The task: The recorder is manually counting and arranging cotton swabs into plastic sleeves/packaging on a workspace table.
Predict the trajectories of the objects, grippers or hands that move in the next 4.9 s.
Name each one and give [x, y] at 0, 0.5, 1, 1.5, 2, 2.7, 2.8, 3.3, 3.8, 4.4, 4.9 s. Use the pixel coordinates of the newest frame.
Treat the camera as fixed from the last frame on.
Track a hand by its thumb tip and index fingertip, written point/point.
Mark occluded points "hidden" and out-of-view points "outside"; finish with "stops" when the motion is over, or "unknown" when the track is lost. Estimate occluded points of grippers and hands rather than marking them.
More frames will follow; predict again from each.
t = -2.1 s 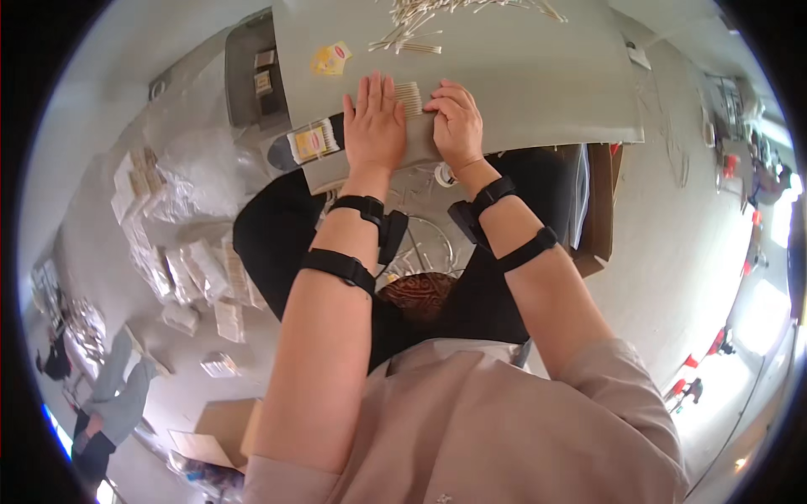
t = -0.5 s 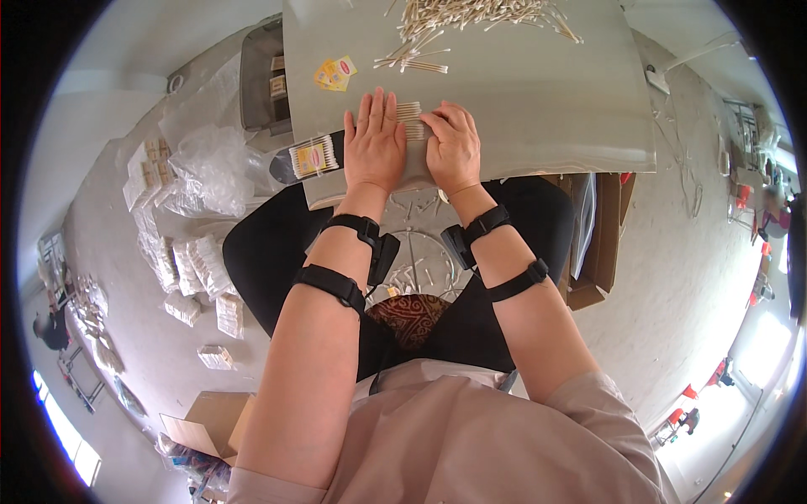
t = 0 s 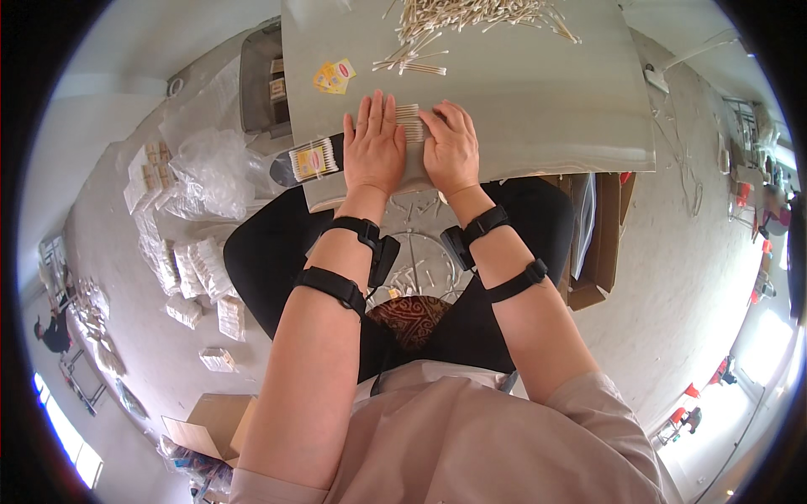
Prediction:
clear plastic swab sleeve with yellow label: [310, 160] [310, 160] [310, 160] [310, 160] [326, 155] [322, 155] [323, 156] [328, 157] [329, 157] [308, 162] [306, 163]
row of cotton swabs: [405, 122] [405, 123] [403, 116] [402, 114] [402, 120] [356, 146] [352, 148] [348, 152] [345, 153] [337, 155] [322, 160]
right hand: [433, 131]/[422, 115] [432, 133]/[422, 117] [412, 135]/[411, 100] [411, 132]/[409, 100] [413, 131]/[412, 99] [368, 156]/[361, 123] [364, 158]/[355, 125] [356, 163]/[349, 130] [349, 164]/[344, 130] [346, 137]/[345, 107] [332, 139]/[332, 115]

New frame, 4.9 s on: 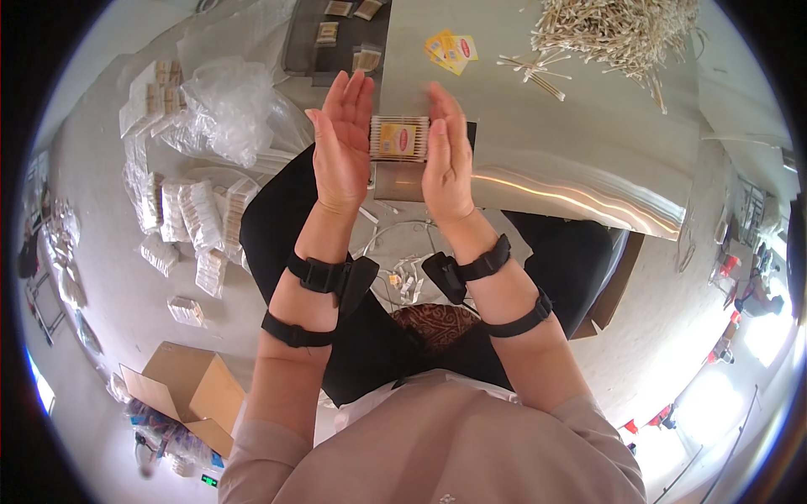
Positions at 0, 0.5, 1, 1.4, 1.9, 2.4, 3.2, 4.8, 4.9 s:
row of cotton swabs: [536, 69] [536, 69] [538, 72] [533, 90] [516, 117] [512, 118] [513, 128] stops
left hand: [304, 108]/[347, 72] [318, 107]/[352, 75] [506, 96]/[513, 73] [500, 84]/[502, 79] [485, 107]/[484, 104] [474, 94]/[470, 89] [490, 118]/[493, 111] [470, 84]/[479, 64] [473, 83]/[482, 64]
right hand: [435, 120]/[435, 90] [414, 127]/[429, 88] [542, 95]/[543, 84] [518, 136]/[519, 130] [511, 141]/[511, 135] [541, 115]/[541, 103] [552, 128]/[553, 126] [544, 111]/[538, 98] [544, 111]/[536, 96]

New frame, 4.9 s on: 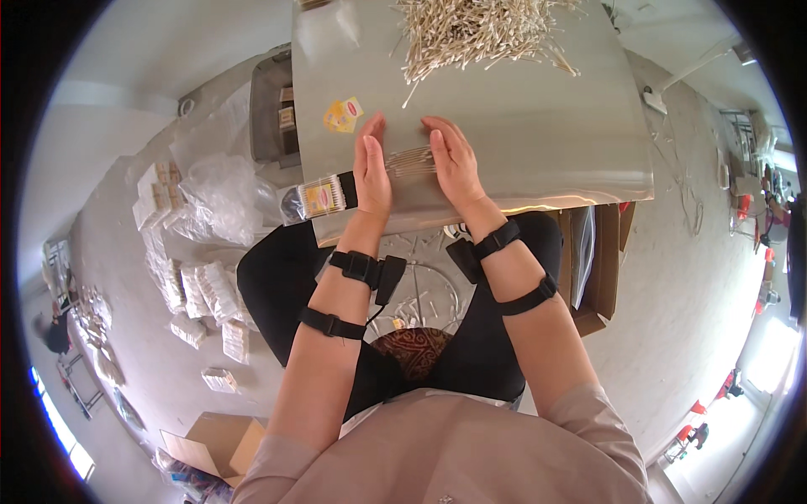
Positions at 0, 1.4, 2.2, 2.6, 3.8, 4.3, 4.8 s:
left hand: [364, 136]/[376, 115] [368, 151]/[371, 129] [367, 150]/[373, 127] [353, 149]/[368, 124] [407, 165]/[394, 134] unknown
right hand: [432, 132]/[426, 122] [421, 96]/[416, 87] [421, 132]/[415, 130] [432, 137]/[419, 132] [438, 163]/[432, 172] [437, 162]/[432, 168] [434, 160]/[432, 165]

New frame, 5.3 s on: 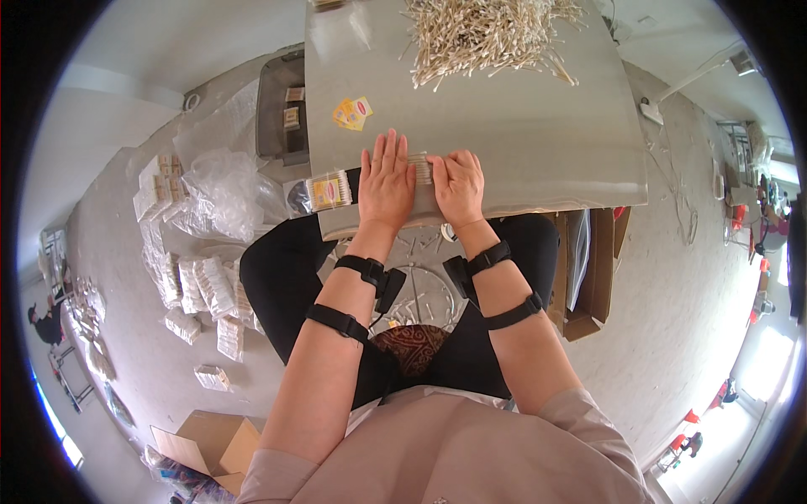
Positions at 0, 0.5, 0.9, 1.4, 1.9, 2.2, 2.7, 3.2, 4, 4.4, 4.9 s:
right hand: [436, 159]/[431, 161] [440, 95]/[438, 89] [445, 125]/[439, 122] [424, 134]/[417, 133] [445, 105]/[448, 105] [452, 124]/[451, 122] [431, 139]/[426, 138] [434, 184]/[429, 152] [415, 179]/[418, 144] stops

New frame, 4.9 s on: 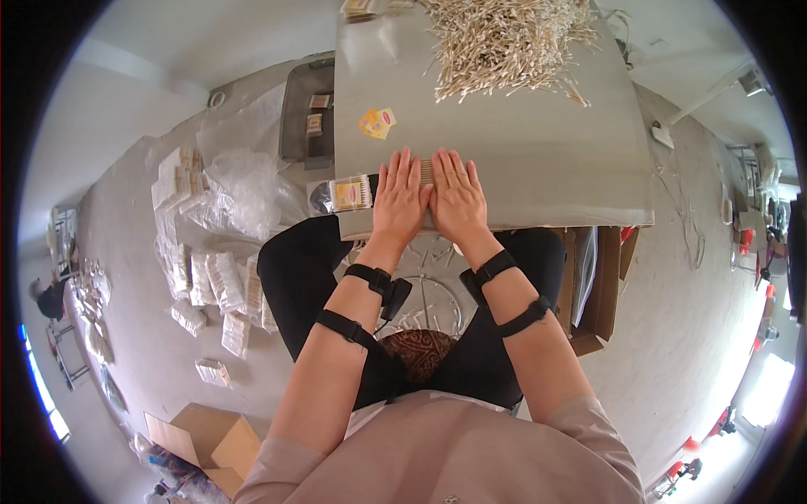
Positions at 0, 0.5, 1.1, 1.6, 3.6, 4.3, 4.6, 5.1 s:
row of cotton swabs: [426, 173] [426, 172] [429, 172] [429, 173] [427, 171] [400, 186] [392, 189] [380, 190]
right hand: [434, 189]/[437, 156] [436, 188]/[438, 158] [456, 190]/[446, 186] [457, 191]/[446, 182] [436, 188]/[435, 156] [414, 198]/[413, 166] [408, 201]/[405, 169] [388, 204]/[385, 172]

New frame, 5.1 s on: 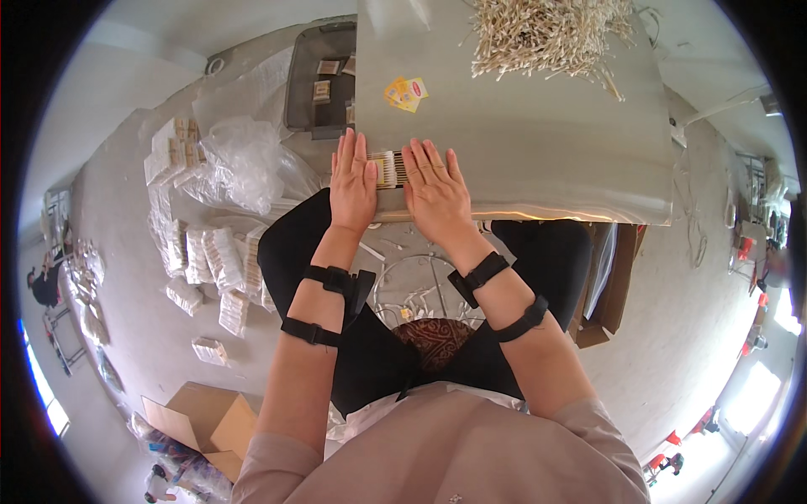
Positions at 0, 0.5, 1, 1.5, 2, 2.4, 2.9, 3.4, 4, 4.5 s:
row of cotton swabs: [402, 169] [405, 169] [400, 171] [387, 171] [380, 172] hidden hidden hidden hidden hidden
small loose bunch of cotton swabs: hidden hidden hidden hidden hidden hidden [497, 90] [491, 120] [484, 127] [486, 134]
left hand: [372, 163]/[361, 133] [362, 156]/[349, 126] [308, 157]/[335, 128] [304, 158]/[336, 128] [304, 157]/[338, 127] [326, 158]/[344, 131] [460, 144]/[462, 119] [463, 141]/[473, 122] [445, 138]/[457, 131] [445, 137]/[452, 130]
right hand: [410, 184]/[408, 149] [425, 155]/[427, 125] [418, 153]/[412, 130] [408, 153]/[398, 129] [397, 154]/[393, 131] [427, 143]/[432, 119] [500, 102]/[499, 80] [496, 148]/[495, 120] [488, 154]/[488, 149] [477, 174]/[477, 169]

